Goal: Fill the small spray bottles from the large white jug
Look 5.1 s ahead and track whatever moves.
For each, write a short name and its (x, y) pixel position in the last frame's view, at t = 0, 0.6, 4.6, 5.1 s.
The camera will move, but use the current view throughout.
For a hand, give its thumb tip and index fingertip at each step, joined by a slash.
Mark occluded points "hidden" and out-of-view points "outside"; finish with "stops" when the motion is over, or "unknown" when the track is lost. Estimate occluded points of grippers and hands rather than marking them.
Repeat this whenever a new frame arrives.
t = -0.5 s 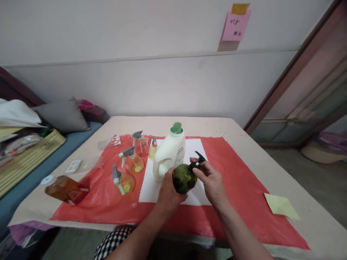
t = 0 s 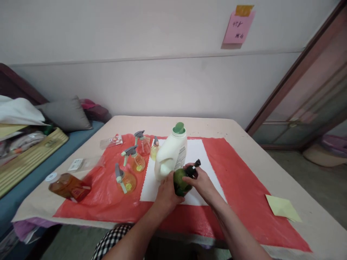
round green bottle: (182, 182) (205, 172) (150, 190) (150, 190)
black pump cap: (193, 169) (223, 159) (150, 172) (150, 172)
large white jug: (172, 153) (174, 153) (195, 161) (195, 161)
right hand: (185, 177)/(186, 167) (214, 162)/(216, 158) outside outside

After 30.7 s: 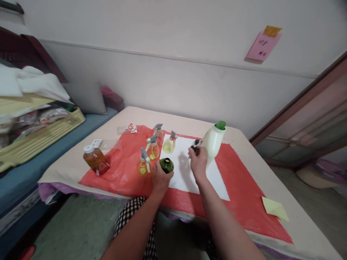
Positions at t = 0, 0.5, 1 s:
black pump cap: (195, 148) (183, 159) (172, 157)
right hand: (190, 148)/(192, 149) (179, 160)/(182, 161) (181, 169)/(183, 165)

